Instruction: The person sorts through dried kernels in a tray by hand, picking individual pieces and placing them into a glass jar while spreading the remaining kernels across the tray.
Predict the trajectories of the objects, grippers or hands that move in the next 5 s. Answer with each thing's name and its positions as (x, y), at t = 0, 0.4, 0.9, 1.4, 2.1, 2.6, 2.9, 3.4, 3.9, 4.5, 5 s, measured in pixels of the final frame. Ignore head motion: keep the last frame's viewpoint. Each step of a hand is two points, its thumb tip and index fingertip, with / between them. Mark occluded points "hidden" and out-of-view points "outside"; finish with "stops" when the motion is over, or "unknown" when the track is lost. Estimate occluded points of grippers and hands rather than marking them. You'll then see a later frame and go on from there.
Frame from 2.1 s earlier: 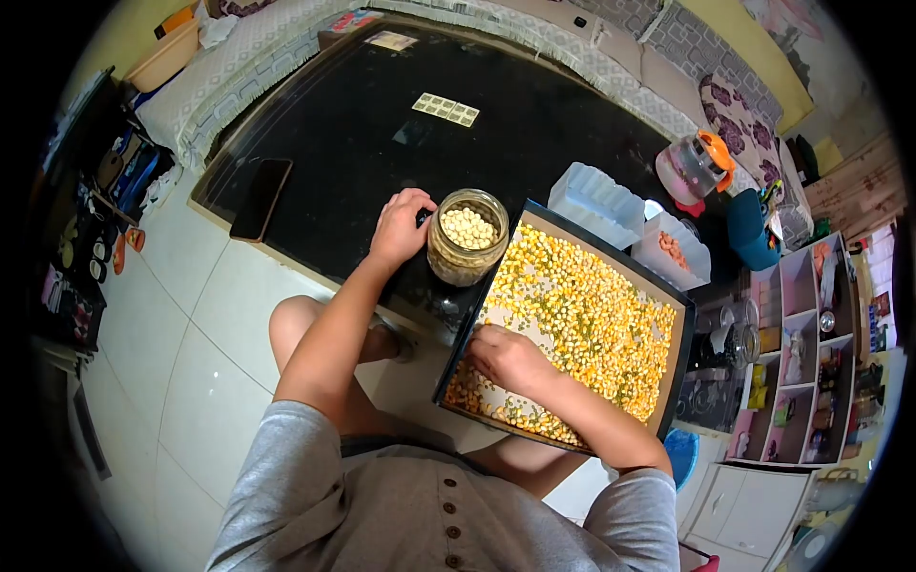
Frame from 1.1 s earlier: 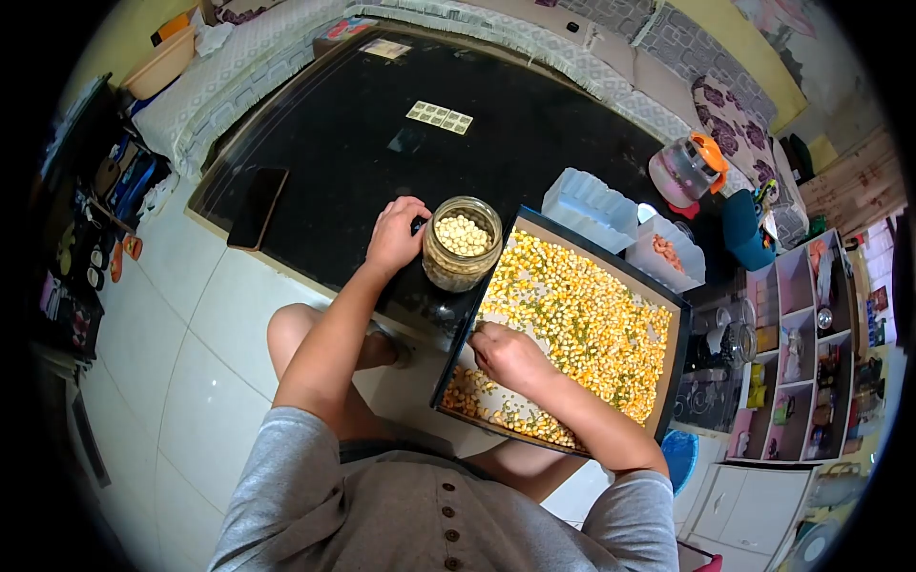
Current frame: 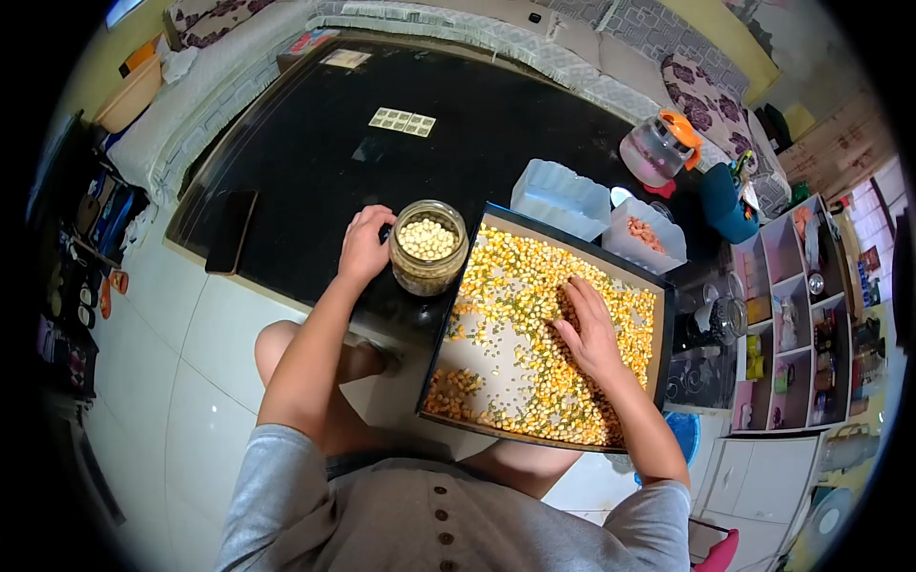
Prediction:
left hand: (395, 233)/(393, 222) (396, 234)/(392, 219) (397, 232)/(393, 222) (398, 236)/(394, 222) (392, 224)/(392, 213) (395, 220)/(396, 211) (401, 211)/(400, 202) stops
right hand: (553, 324)/(567, 288) (513, 350)/(536, 298) (508, 366)/(523, 314) (498, 339)/(506, 297) (523, 315)/(524, 310) (514, 315)/(512, 312) (526, 304)/(522, 299) (515, 303)/(513, 299) (529, 272)/(528, 268) (486, 229)/(482, 217) (497, 325)/(498, 312)

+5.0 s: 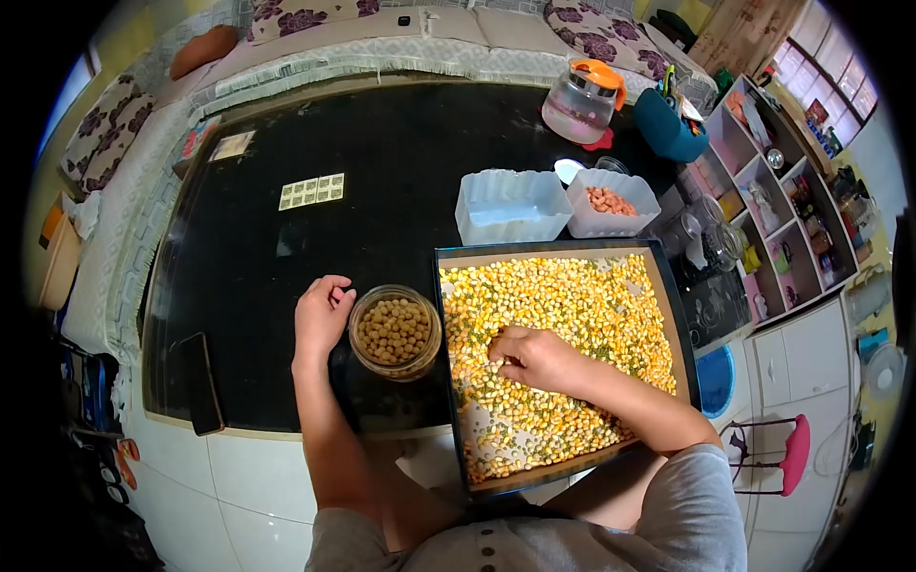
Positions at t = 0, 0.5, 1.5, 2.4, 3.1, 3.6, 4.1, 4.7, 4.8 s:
right hand: (502, 371)/(496, 358) (495, 365)/(490, 360) (490, 366)/(490, 359) (406, 312)/(396, 296) (493, 368)/(489, 367) (488, 374)/(483, 372) (403, 326)/(391, 316) (484, 337)/(484, 331) (486, 332)/(487, 328)

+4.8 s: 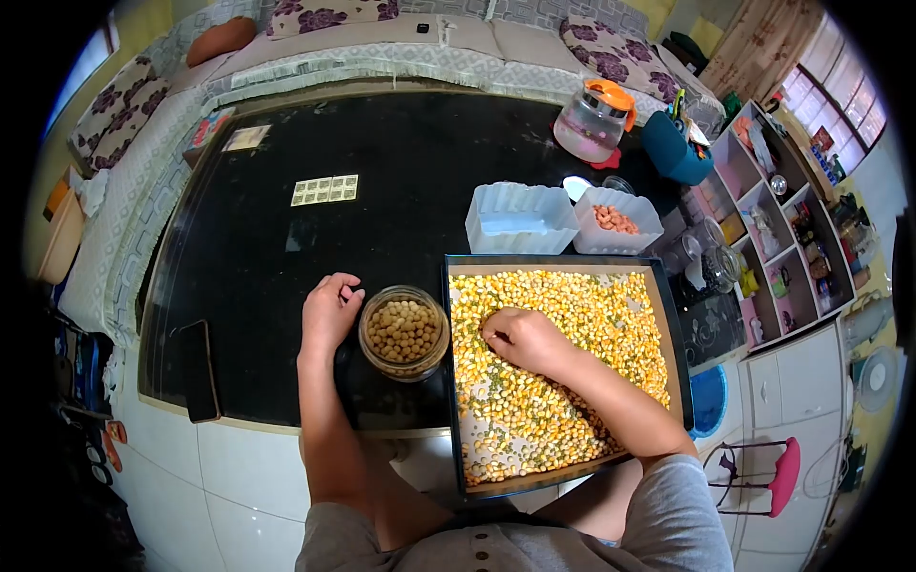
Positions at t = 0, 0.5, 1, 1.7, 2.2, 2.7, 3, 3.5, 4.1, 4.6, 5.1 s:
right hand: (489, 339)/(491, 335) (465, 337)/(465, 336) (478, 332)/(476, 327) (412, 312)/(405, 297) (511, 329)/(510, 322) (503, 319)/(500, 314) (503, 324)/(502, 320) (502, 308)/(500, 305) (513, 308)/(507, 295) (518, 323)/(517, 319) (513, 326)/(512, 324)

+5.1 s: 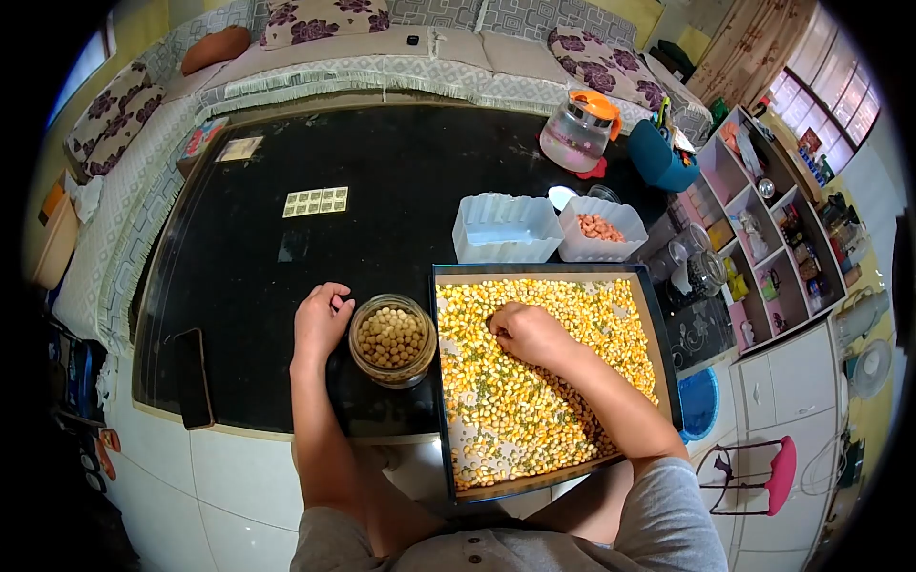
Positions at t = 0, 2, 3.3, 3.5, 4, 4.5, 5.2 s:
right hand: (500, 333)/(499, 331) (427, 315)/(420, 305) (500, 318)/(498, 311) (487, 318)/(486, 313) (500, 320)/(497, 319) (484, 327)/(482, 324) (408, 327)/(399, 312)

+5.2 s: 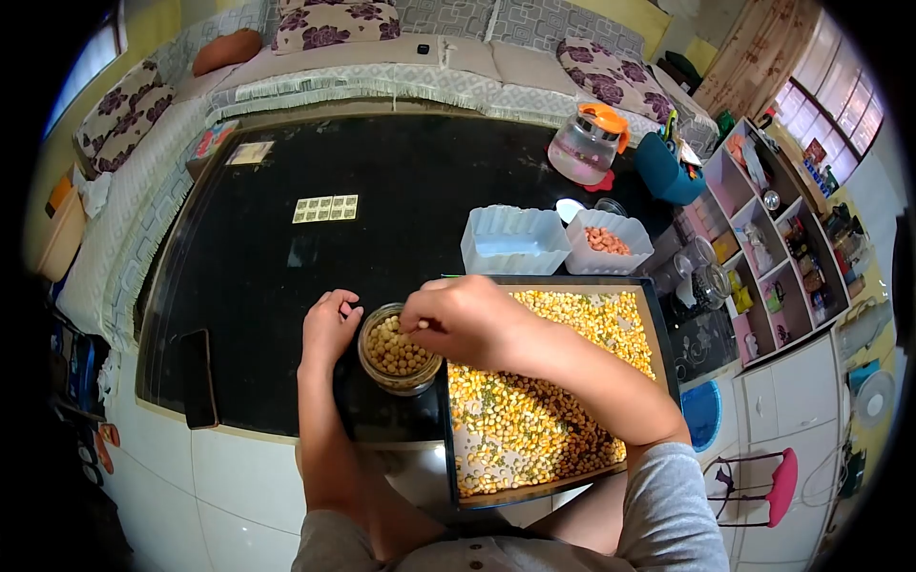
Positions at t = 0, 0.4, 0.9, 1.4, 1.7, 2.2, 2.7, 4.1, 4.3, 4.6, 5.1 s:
right hand: (417, 336)/(409, 321) (478, 305)/(470, 292) (487, 314)/(487, 310) (469, 304)/(472, 305) (479, 307)/(479, 305) (427, 328)/(424, 314) (466, 320)/(467, 318) (492, 306)/(492, 306) (486, 311)/(487, 312) (480, 313)/(483, 313) (473, 326)/(471, 324)

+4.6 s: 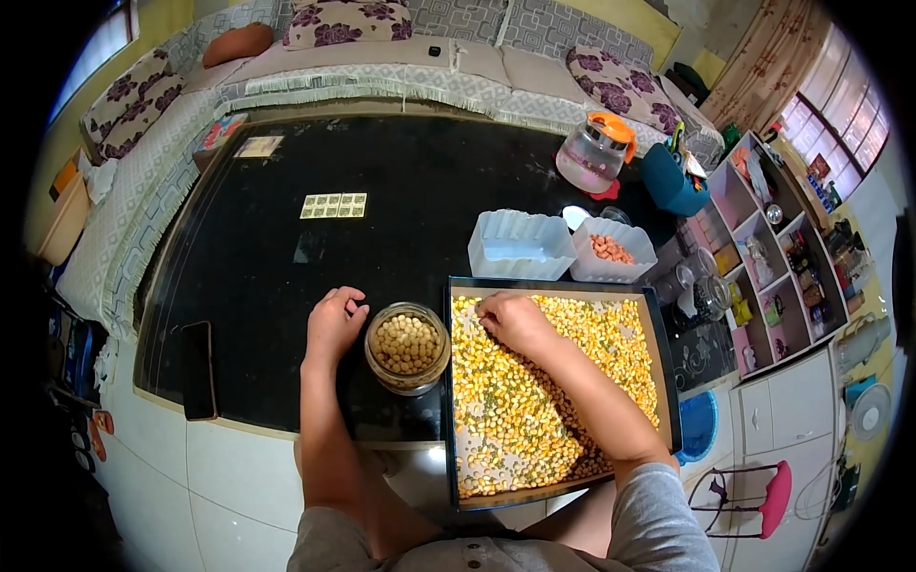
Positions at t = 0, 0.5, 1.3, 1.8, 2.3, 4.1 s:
right hand: (485, 316)/(488, 316) (478, 329)/(476, 326) (487, 324)/(486, 323) (461, 311)/(456, 307) (502, 326)/(501, 315) (509, 339)/(510, 337)

